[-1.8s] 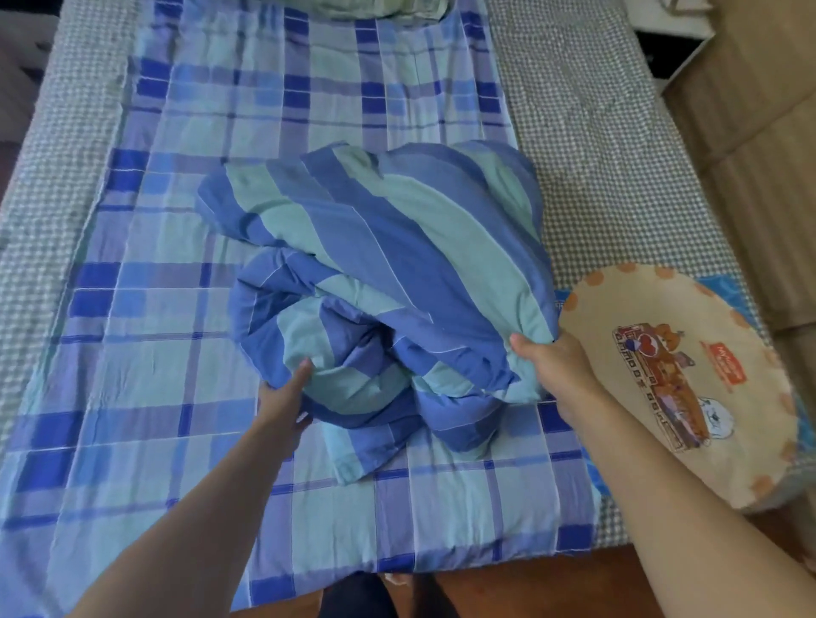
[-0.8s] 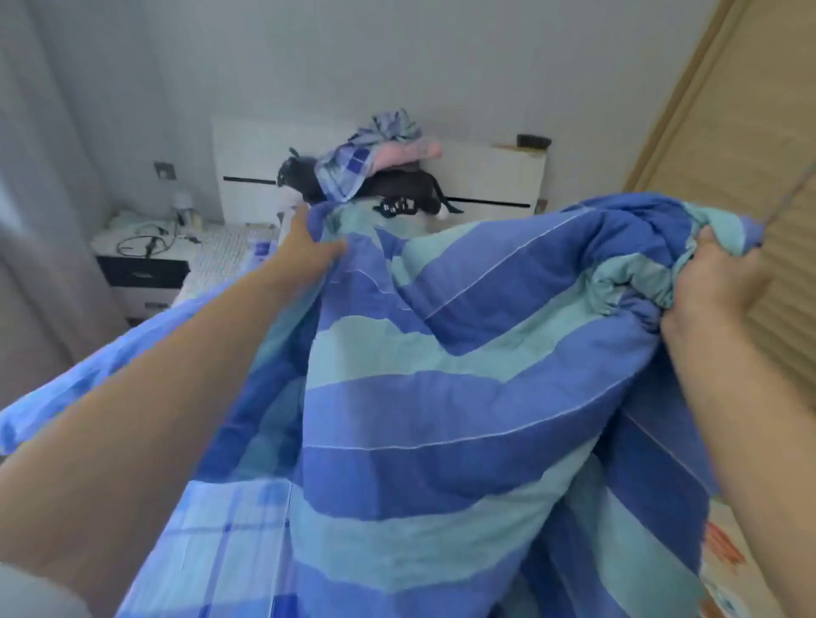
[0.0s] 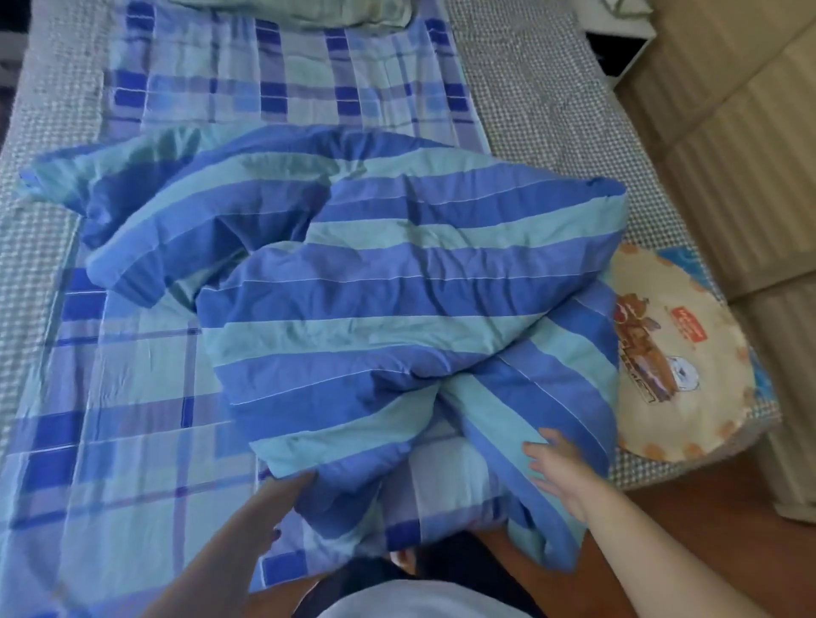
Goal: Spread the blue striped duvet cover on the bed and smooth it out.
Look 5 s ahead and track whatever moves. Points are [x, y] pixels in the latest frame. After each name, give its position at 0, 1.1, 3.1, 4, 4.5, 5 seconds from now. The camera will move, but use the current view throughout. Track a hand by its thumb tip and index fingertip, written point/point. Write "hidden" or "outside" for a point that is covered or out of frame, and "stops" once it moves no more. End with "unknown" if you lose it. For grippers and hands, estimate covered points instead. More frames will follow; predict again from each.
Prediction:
blue striped duvet in its cover: [389, 299] [427, 316] outside [299, 344] [285, 335] [254, 340]
left hand: [323, 471]/[299, 485] [351, 444]/[300, 415] unknown
right hand: [523, 446]/[536, 432] [479, 340]/[445, 342] unknown

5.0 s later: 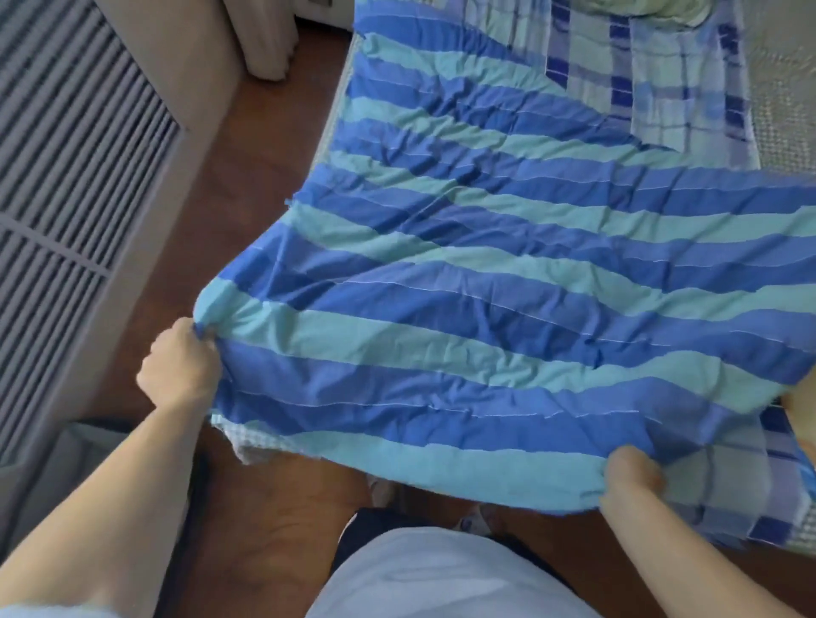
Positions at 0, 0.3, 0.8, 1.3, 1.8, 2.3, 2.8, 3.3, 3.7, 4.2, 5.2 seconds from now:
blue striped duvet in its cover: [497, 287] [491, 284] [491, 284] [517, 265] [456, 251] [515, 255] [627, 255] outside outside outside outside
left hand: [208, 336]/[197, 343] [393, 382]/[391, 365] [678, 449]/[670, 433] [747, 414]/[721, 363] [627, 390]/[604, 353] [767, 403]/[714, 348] outside outside outside outside outside
right hand: [612, 455]/[607, 448] [614, 506]/[610, 503] outside outside [762, 345]/[757, 333] outside outside outside outside outside outside

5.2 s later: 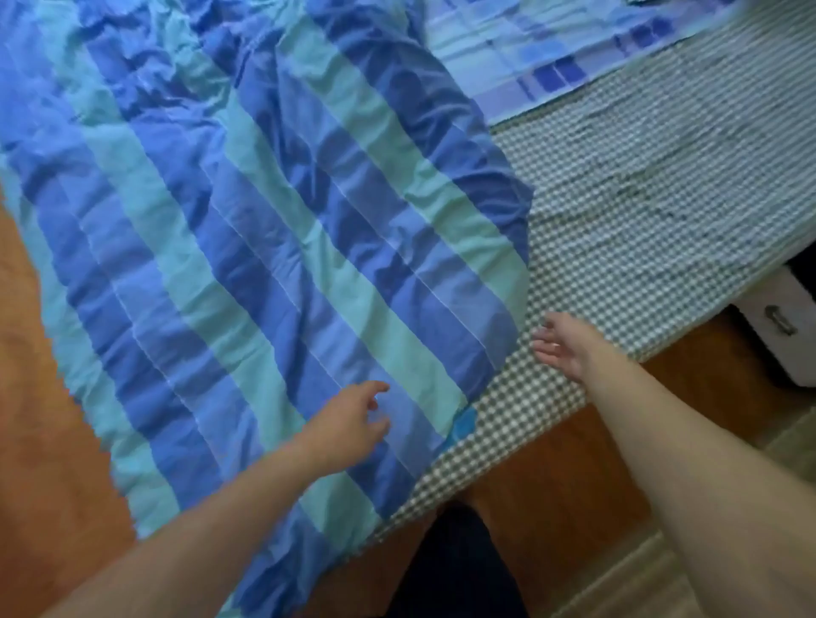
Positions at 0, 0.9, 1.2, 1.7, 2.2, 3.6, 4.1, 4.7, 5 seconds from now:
blue striped duvet in its cover: [261, 255] [270, 147] [240, 117] [459, 140] [425, 183] [658, 98] [630, 123] [515, 176] [371, 262]
left hand: [385, 419]/[386, 387] [265, 295]/[271, 251] [277, 326]/[282, 280] [587, 384]/[567, 373] [597, 423]/[595, 401] outside/[806, 227] [754, 356]/[736, 344] [497, 606]/[460, 598] outside
right hand: [544, 319]/[536, 322] [425, 231]/[386, 256] [478, 129]/[448, 141] outside outside outside outside [661, 328]/[638, 315] [505, 443]/[495, 418]

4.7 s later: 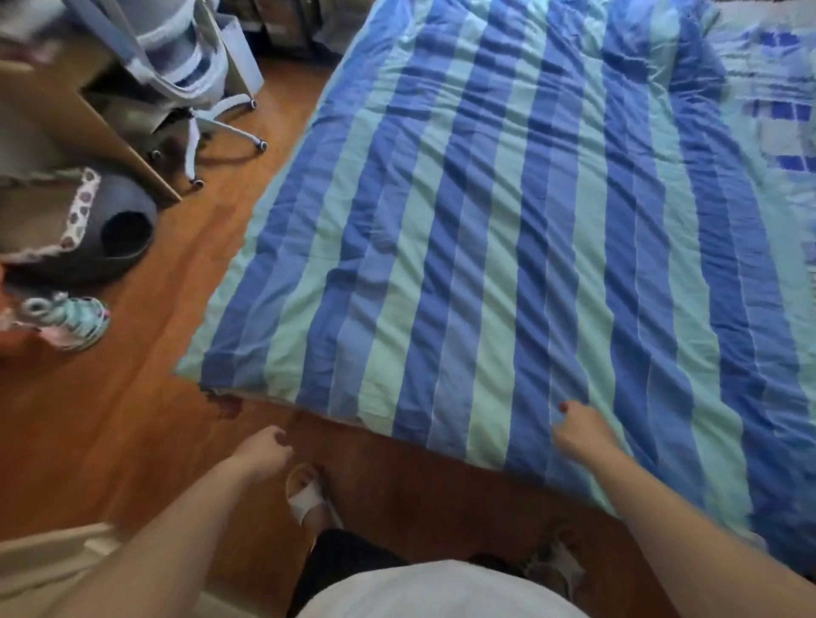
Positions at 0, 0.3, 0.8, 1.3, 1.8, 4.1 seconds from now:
blue striped duvet in its cover: [523, 236] [409, 236] [361, 239] [518, 202] stops
left hand: [290, 451]/[282, 437] [196, 358]/[197, 359] [162, 363]/[167, 356] [150, 200]/[159, 206] outside outside
right hand: [563, 426]/[561, 412] [391, 401]/[404, 390] [333, 363]/[350, 360] [237, 212]/[256, 218] outside/[180, 8] outside

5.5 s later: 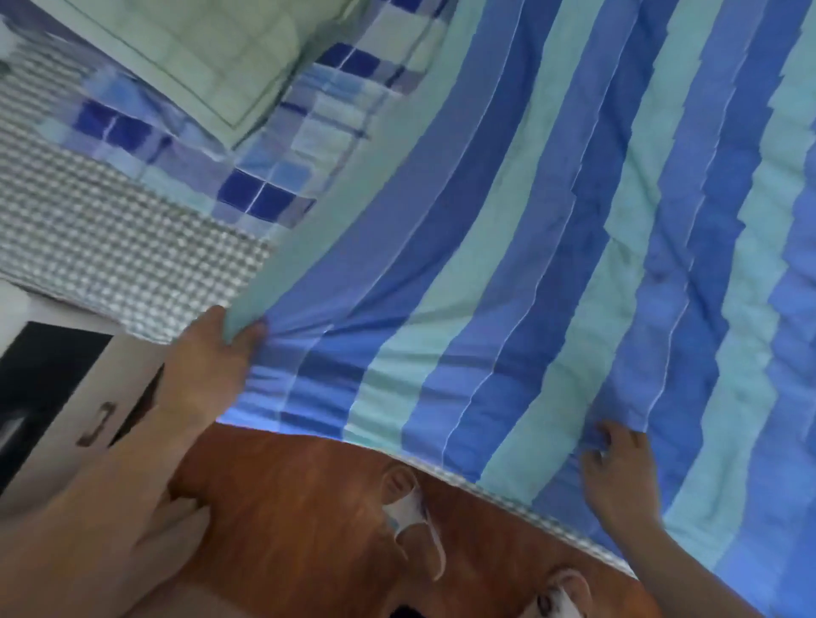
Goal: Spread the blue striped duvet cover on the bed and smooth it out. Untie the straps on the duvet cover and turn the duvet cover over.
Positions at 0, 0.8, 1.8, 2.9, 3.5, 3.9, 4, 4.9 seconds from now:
blue striped duvet in its cover: [587, 255] [691, 399] outside [797, 245] outside outside outside outside
left hand: [263, 325]/[243, 339] [527, 535]/[517, 527] [653, 420]/[649, 416] [769, 372]/[792, 374] outside outside outside outside
right hand: [603, 455]/[599, 440] outside outside outside outside outside outside outside

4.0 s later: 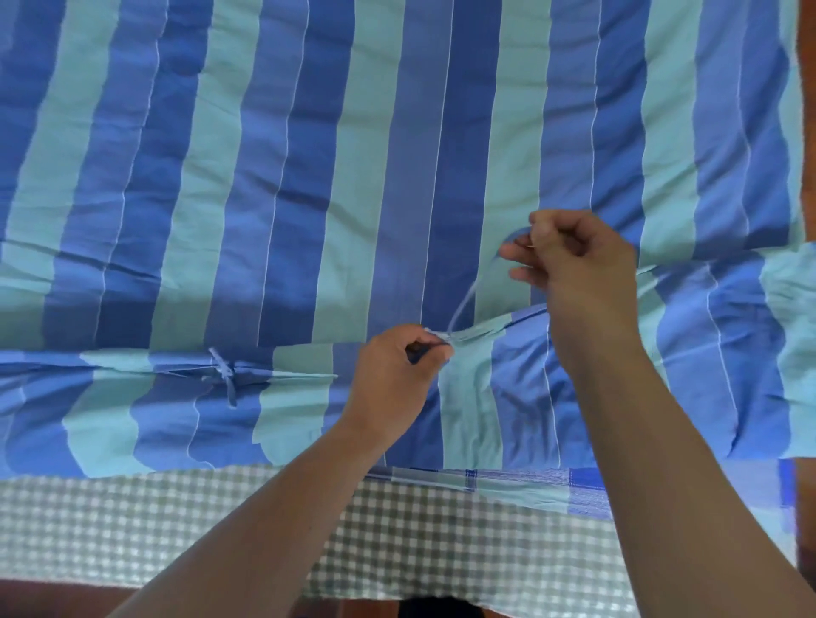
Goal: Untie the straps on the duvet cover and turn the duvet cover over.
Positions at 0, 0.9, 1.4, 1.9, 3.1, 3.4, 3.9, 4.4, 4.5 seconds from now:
blue striped duvet in its cover: [408, 229] [400, 211] [388, 214] [362, 236] [260, 264] [223, 271] [214, 275] [210, 283] [204, 284]
left hand: [444, 347]/[447, 352] [448, 367]/[461, 360] [440, 378]/[410, 410] [396, 431]/[434, 437] [185, 469]/[200, 455] [233, 430]/[226, 425] [199, 427]/[177, 438] [181, 445]/[194, 445] [189, 447]/[200, 459]
right hand: [535, 224]/[537, 215] [465, 332]/[464, 340] [507, 236]/[512, 219] [479, 386]/[490, 423] [245, 437]/[266, 432] [251, 419]/[259, 448] [297, 357]/[301, 358] [200, 437]/[194, 484] [200, 456]/[196, 503]

